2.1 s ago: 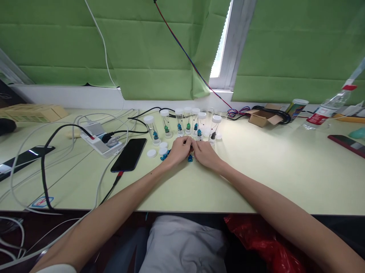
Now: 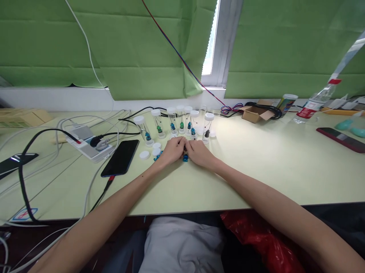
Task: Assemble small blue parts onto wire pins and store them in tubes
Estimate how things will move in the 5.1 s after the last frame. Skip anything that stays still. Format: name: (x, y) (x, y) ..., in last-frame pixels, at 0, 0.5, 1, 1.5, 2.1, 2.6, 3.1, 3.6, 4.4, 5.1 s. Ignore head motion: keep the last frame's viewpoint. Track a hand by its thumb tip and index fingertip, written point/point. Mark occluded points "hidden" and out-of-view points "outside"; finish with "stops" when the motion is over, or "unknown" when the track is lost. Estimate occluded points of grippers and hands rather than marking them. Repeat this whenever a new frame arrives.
small dark part with wire pin: (185, 147) (182, 142) (184, 142) (181, 141) (181, 140) (182, 141) (180, 140) (182, 140) stops
left hand: (186, 140)/(184, 149) (182, 134)/(186, 142) (184, 134)/(185, 144) (181, 132)/(187, 139) (182, 132)/(186, 140) (182, 132)/(187, 139) (182, 132)/(187, 139) (183, 131)/(185, 141) (183, 132)/(185, 141) (185, 134)/(185, 143)
right hand: (186, 142)/(188, 154) (183, 141)/(182, 149) (186, 137)/(184, 149) stops

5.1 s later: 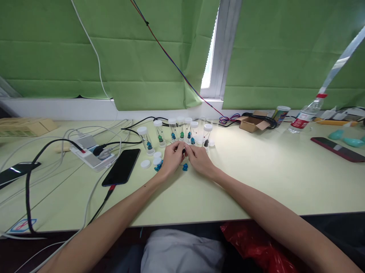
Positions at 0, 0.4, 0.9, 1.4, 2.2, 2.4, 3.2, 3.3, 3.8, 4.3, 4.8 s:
right hand: (186, 145)/(186, 157) (186, 146)/(186, 160) (185, 148)/(189, 164) stops

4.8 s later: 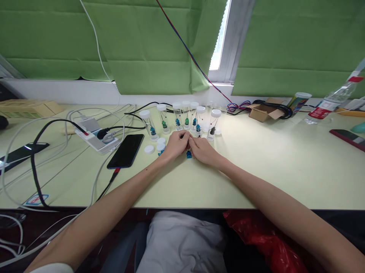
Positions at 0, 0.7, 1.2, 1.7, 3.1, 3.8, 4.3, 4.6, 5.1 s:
right hand: (189, 139)/(193, 153) (189, 137)/(192, 153) (191, 133)/(193, 148) (189, 134)/(192, 145) (190, 133)/(190, 145) (190, 135)/(190, 147) stops

